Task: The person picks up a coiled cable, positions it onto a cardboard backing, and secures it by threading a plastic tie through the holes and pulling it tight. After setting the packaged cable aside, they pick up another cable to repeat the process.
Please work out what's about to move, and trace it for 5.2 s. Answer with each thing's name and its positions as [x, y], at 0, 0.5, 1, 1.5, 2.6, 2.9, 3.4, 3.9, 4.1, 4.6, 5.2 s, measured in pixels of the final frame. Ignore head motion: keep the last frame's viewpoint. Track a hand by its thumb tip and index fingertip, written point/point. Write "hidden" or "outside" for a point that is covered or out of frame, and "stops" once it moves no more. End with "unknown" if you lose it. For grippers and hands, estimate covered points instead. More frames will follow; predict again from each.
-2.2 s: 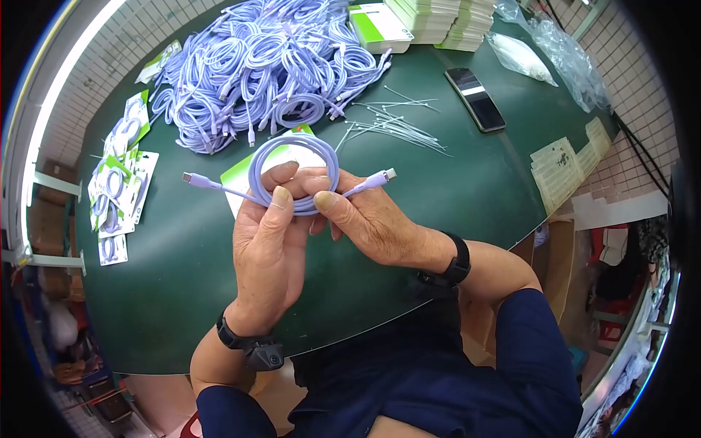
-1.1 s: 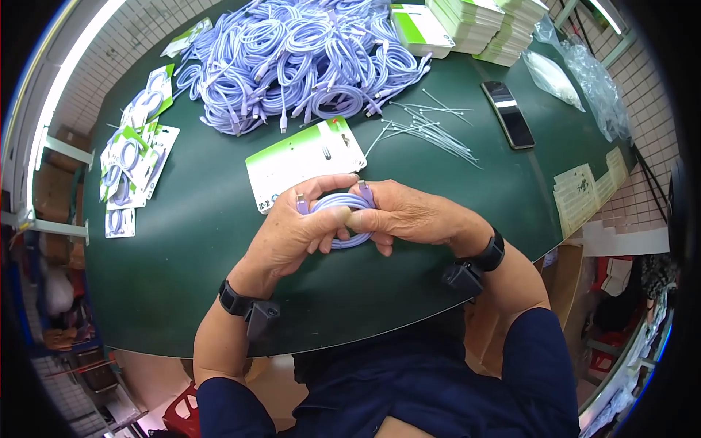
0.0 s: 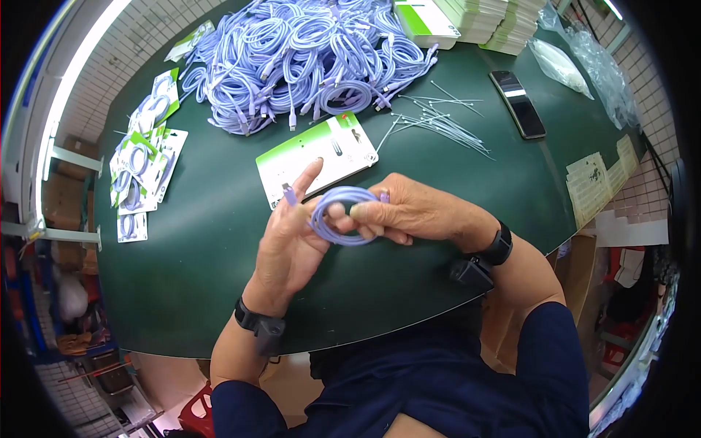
coiled lavender USB cable: [346, 216] [358, 237] [357, 247] [351, 211] [337, 200] [326, 206] [336, 215] [339, 218] [331, 210] [335, 188] [353, 163]
left hand: [322, 198]/[329, 166] [345, 213]/[363, 204] [359, 241]/[365, 220] [313, 197]/[251, 152] [360, 234]/[360, 226] [347, 248]/[351, 239] [345, 262]/[352, 248] [346, 264]/[352, 255] [341, 254]/[344, 250] [336, 244]/[331, 229] [349, 202]/[344, 140]
right hand: [350, 210]/[372, 240] [352, 223]/[376, 253] [357, 259]/[381, 265] [355, 210]/[379, 235] [356, 200]/[345, 169] [362, 228]/[331, 183] [364, 239]/[344, 223] [376, 251]/[356, 231] [366, 244]/[351, 230] [367, 224]/[360, 218] [356, 194]/[353, 187]

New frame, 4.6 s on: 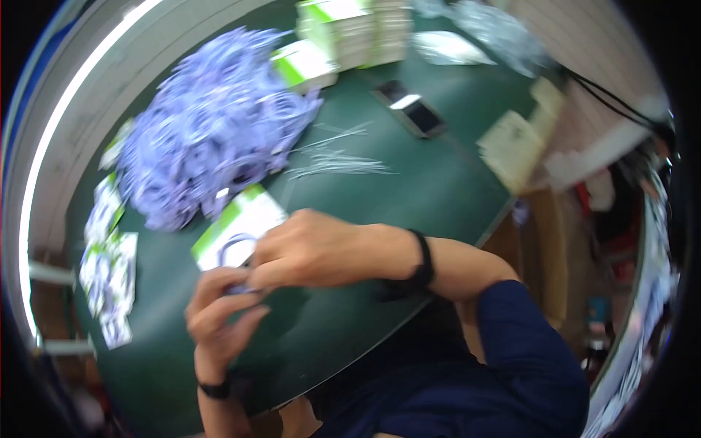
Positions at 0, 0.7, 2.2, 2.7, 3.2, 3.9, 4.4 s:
coiled lavender USB cable: [239, 263] [247, 238] hidden [257, 239] [236, 307] [229, 272] [232, 282]
green and white backing card: [238, 228] hidden hidden [256, 301] [265, 316] [254, 265] [247, 275]
left hand: [260, 305]/[247, 296] [267, 266]/[246, 216] [283, 298]/[276, 290] [287, 336]/[280, 312] [258, 336]/[268, 318] [260, 304]/[254, 273] [234, 285]/[235, 273]
right hand: [273, 284]/[264, 281] [259, 261]/[255, 257] [248, 278]/[242, 263] [268, 265]/[260, 250] [264, 320]/[249, 314] [264, 292]/[241, 289] [263, 309]/[242, 299]

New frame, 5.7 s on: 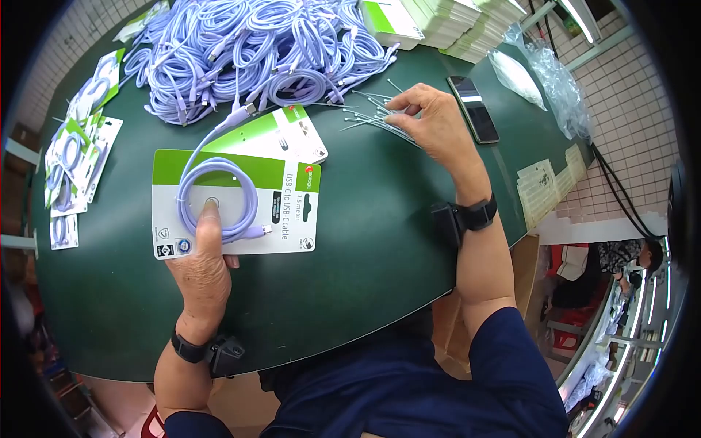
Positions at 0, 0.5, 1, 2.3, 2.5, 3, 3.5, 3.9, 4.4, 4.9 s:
coiled lavender USB cable: [217, 199] [216, 201] [216, 202] [349, 304] [349, 303] [389, 321] [397, 332] [396, 331] [400, 324] [267, 252]
green and white backing card: [237, 204] [239, 206] [238, 205] [310, 288] [310, 287] [320, 302] [326, 320] [325, 319] [325, 317] [254, 233]
white plastic zip tie: hidden hidden hidden [342, 170] [334, 157] [324, 143] [347, 245] [336, 251] [323, 272] [264, 190]
left hand: [210, 209]/[197, 176] [211, 210]/[199, 175] [213, 202]/[197, 177] [299, 301]/[299, 272] [298, 300]/[300, 272] [302, 310]/[313, 286] [304, 319]/[322, 302] [304, 319]/[322, 301] [311, 319]/[324, 300] [278, 267]/[263, 225]
right hand: [389, 118]/[390, 108] [387, 121]/[389, 115] [393, 118]/[392, 116] [332, 159]/[332, 157] [331, 158]/[332, 165] [336, 156]/[333, 158] [309, 269]/[301, 257] [309, 277]/[302, 266] [311, 294]/[302, 284] [343, 172]/[345, 141]

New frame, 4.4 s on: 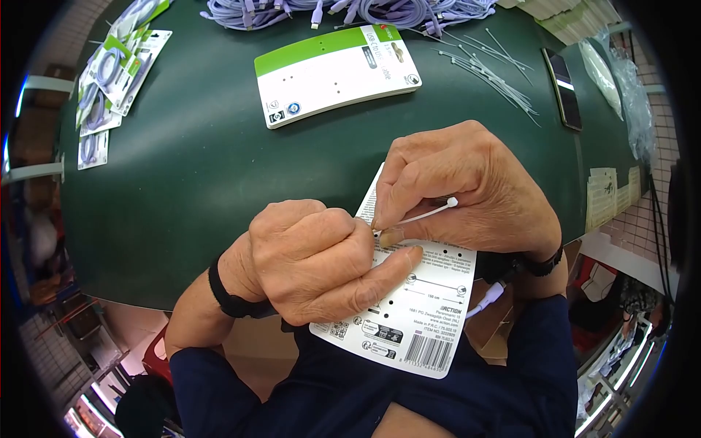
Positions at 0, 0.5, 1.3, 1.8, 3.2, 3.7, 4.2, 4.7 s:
coiled lavender USB cable: [485, 300] [360, 177] [366, 55] [364, 57] [378, 41] [378, 43] [382, 47] [399, 77]
green and white backing card: [401, 274] [346, 147] [388, 59] [383, 55] [381, 43] [386, 44] [389, 46] [406, 79]
white plastic zip tie: [416, 218] [373, 93] [379, 152] [375, 195] [395, 187] [398, 198] [401, 201] [443, 97]
left hand: [377, 272]/[411, 253] [366, 200]/[366, 138] [352, 53]/[330, 39] [352, 68]/[336, 45] [362, 57]/[340, 23] [364, 61]/[347, 30] [370, 67]/[348, 29] [393, 96]/[376, 59]
right hand: [392, 242]/[388, 228] [477, 99]/[490, 63] [398, 149]/[389, 135] [393, 154]/[379, 148] [393, 164]/[402, 149] [394, 174]/[404, 160] [396, 176]/[403, 165] [422, 109]/[447, 97]

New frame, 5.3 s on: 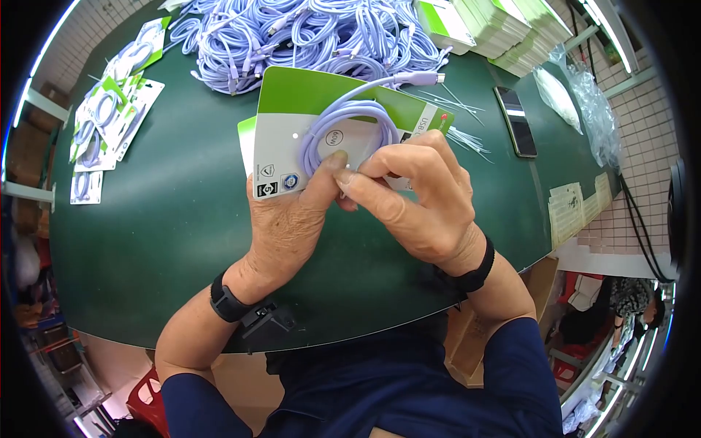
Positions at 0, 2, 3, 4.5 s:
coiled lavender USB cable: [348, 139] hidden [349, 145] [372, 176]
green and white backing card: [348, 137] hidden [353, 143] [383, 168]
white plastic zip tie: [348, 181] [354, 198] [352, 194] [370, 221]
right hand: [364, 189]/[350, 174] [371, 188]/[366, 187] [367, 188]/[361, 178] [434, 176]/[389, 160]

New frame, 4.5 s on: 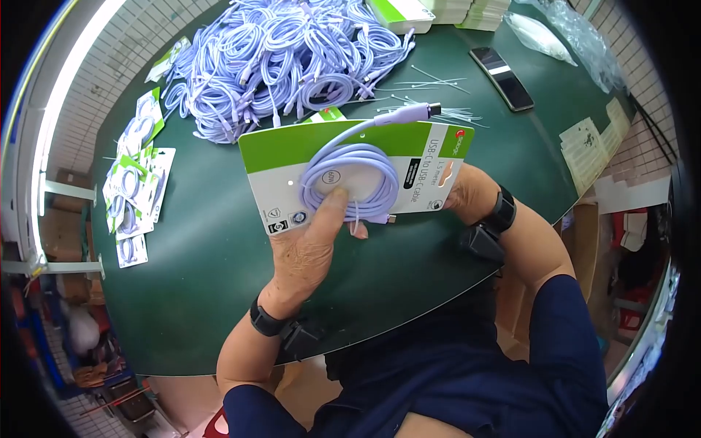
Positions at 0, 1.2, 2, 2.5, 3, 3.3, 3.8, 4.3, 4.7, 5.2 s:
coiled lavender USB cable: [348, 183] [355, 184] [355, 181] [364, 219] [332, 184] [316, 175] [328, 210] [328, 206] [323, 204] [324, 200]
green and white backing card: [356, 173] [354, 169] [356, 173] [371, 204] [342, 175] [325, 168] [345, 192] [328, 194] [323, 192] [320, 188]
white plastic zip tie: [356, 221] [376, 212] [367, 193] [360, 177] hidden hidden hidden hidden [314, 188] [313, 185]
left hand: [341, 188]/[329, 155] [345, 191]/[336, 163] [352, 194]/[340, 164] [357, 209]/[350, 188] [337, 192]/[329, 171] [317, 188]/[296, 161] [310, 209]/[295, 150] [307, 210]/[311, 174] [306, 212]/[305, 198] [303, 212]/[304, 199]
right hand: [401, 166]/[360, 164] [399, 172]/[375, 171] [375, 192]/[351, 168] [365, 153]/[365, 155] [376, 133]/[370, 125] [368, 143]/[360, 125] [351, 191]/[344, 171] [347, 198]/[340, 189] [345, 195]/[340, 186] [341, 194]/[339, 184]

